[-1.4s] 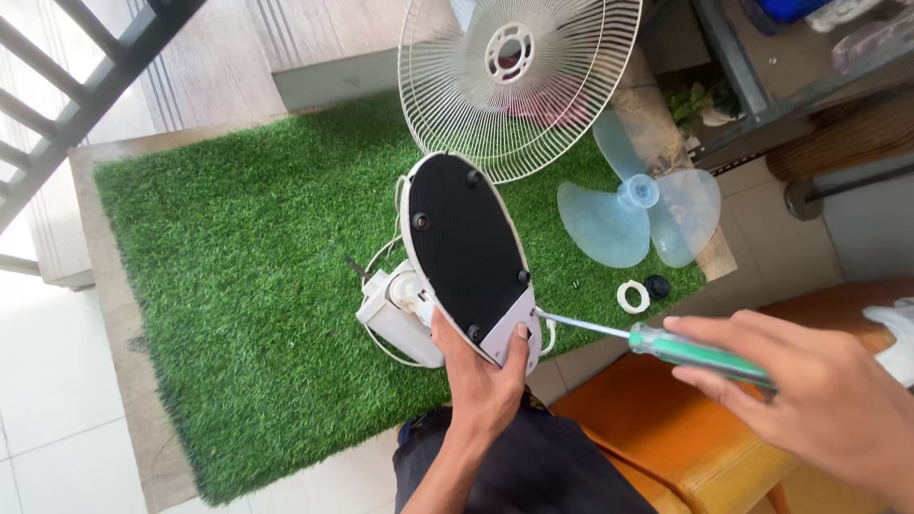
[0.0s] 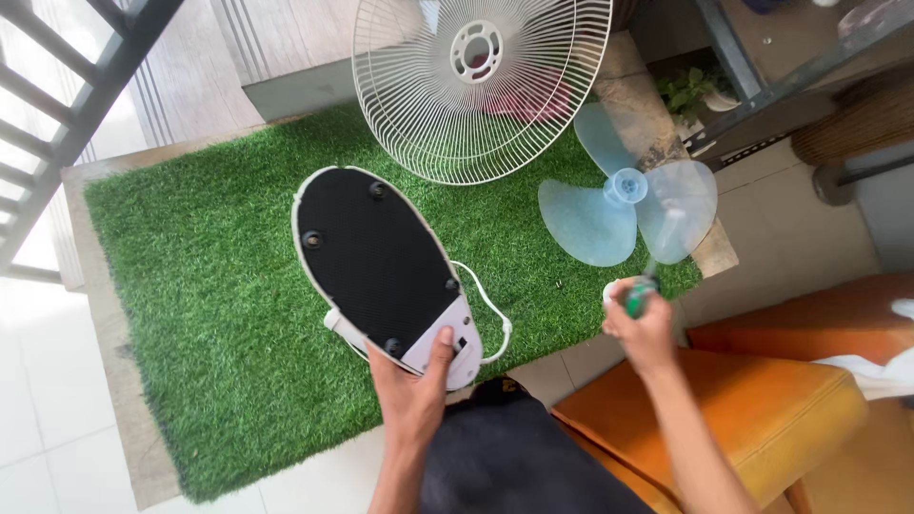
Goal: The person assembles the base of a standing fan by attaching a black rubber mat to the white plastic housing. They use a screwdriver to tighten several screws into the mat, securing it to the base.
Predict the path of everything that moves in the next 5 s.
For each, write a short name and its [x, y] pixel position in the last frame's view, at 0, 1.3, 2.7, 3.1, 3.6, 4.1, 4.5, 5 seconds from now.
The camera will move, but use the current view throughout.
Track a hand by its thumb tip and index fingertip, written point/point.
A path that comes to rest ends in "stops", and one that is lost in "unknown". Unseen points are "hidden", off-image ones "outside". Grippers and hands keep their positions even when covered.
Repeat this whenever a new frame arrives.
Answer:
white fan base with black rubber mat: [386, 278] [412, 270] [406, 271] [405, 269] stops
green-handled screwdriver: [644, 283] [585, 313] [535, 365] [527, 378] [510, 396] [493, 406] [492, 396] [493, 392]
small metal screw: hidden [522, 350] [474, 377] [471, 378] [462, 379] stops
left hand: [446, 335]/[397, 304] [471, 354]/[391, 296] [449, 354]/[391, 298] [446, 355]/[386, 297] [444, 355]/[384, 294] stops
right hand: [605, 302]/[612, 295] [539, 350]/[529, 345] [482, 387]/[478, 375] [476, 390]/[478, 375] [468, 392]/[469, 372] [466, 397]/[464, 375] [467, 392]/[470, 365] [463, 389]/[469, 368]

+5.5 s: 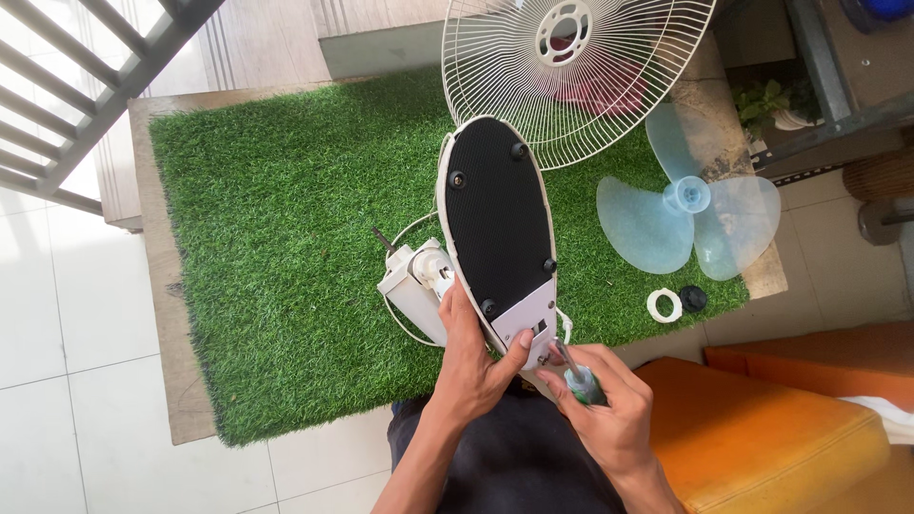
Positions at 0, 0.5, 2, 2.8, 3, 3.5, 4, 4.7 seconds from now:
green-handled screwdriver: [576, 374] [566, 360] [660, 426] [665, 415] [663, 417] [648, 430] [643, 427] [636, 435]
left hand: [530, 335]/[471, 264] [530, 336]/[474, 265] [528, 338]/[470, 270] [532, 372]/[477, 274] [526, 371]/[476, 276] [517, 369]/[474, 281] stops
right hand: [544, 372]/[558, 350] [542, 370]/[555, 357] [685, 462]/[674, 416] [702, 468]/[711, 421] [704, 463]/[713, 415] [688, 455]/[706, 413] [677, 465]/[693, 420] [664, 489]/[683, 432]

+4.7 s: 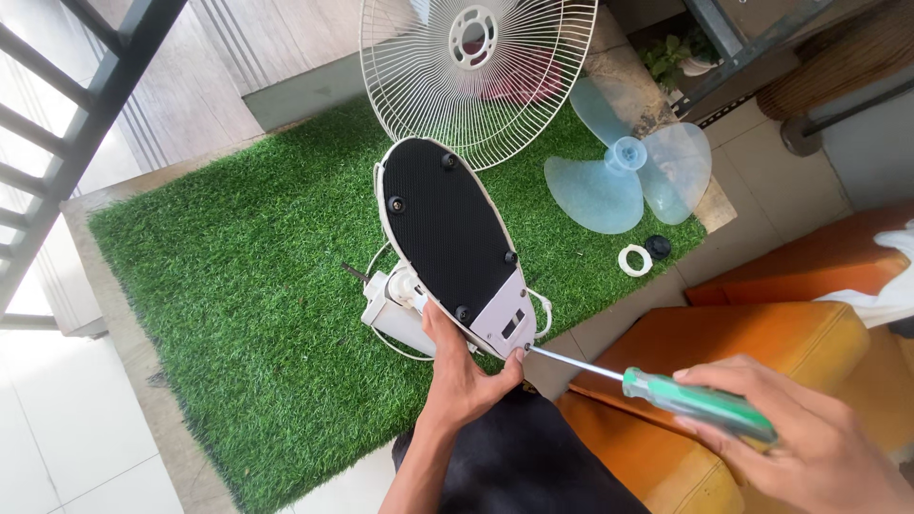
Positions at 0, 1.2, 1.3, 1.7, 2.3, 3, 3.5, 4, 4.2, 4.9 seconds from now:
white fan base with black rubber mat: [451, 248] [453, 247] [457, 246] [451, 246] [458, 248] [435, 255] [427, 266] [460, 260] [472, 250] [471, 256]
green-handled screwdriver: [647, 385] [643, 378] [645, 382] [637, 377] [636, 382] [652, 328] [606, 254] [603, 244] [621, 247] [555, 324]
small metal screw: [528, 347] [527, 344] [530, 343] [525, 342] [529, 344] [514, 350] [524, 350] [545, 339] [551, 333] hidden
small metal screw: hidden hidden hidden hidden hidden hidden [593, 258] [586, 251] [580, 266] [509, 345]
left hand: [518, 356]/[452, 283] [517, 355]/[448, 279] [517, 353]/[445, 275] [514, 353]/[448, 282] [520, 354]/[453, 284] [505, 361]/[437, 292] [496, 350]/[417, 307] [515, 336]/[449, 299] [520, 329]/[461, 284] [518, 353]/[439, 286]
right hand: [685, 428]/[687, 370] [690, 418]/[696, 371] [688, 417]/[693, 366] [679, 422]/[651, 362] [673, 426]/[650, 362] [687, 366]/[671, 331] [598, 264]/[596, 259] [588, 249]/[587, 245] [593, 271]/[583, 269] [521, 345]/[519, 334]

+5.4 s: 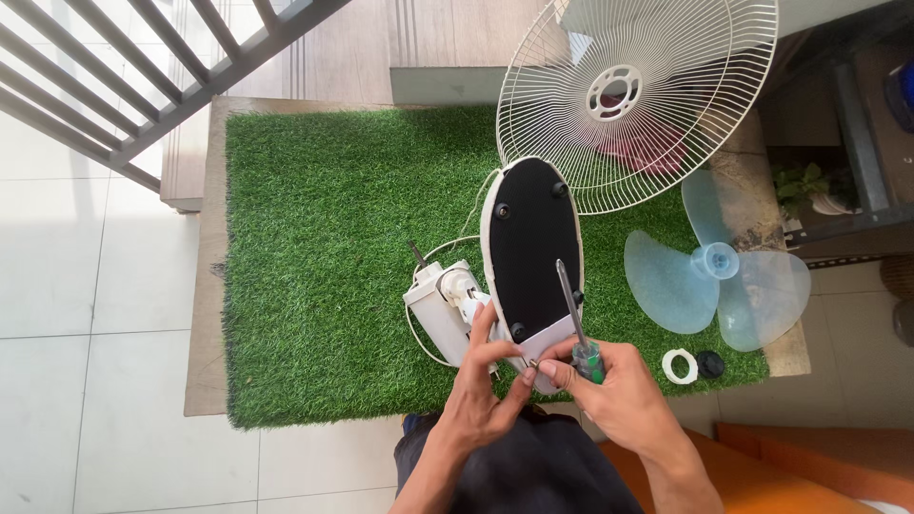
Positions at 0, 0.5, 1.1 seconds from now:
green-handled screwdriver: [583, 344] [598, 345] [657, 437]
left hand: [533, 373]/[516, 343] [539, 375]/[538, 358] [538, 375]/[536, 358]
right hand: [546, 365]/[542, 369] [553, 370]/[552, 359] [671, 475]/[653, 405]

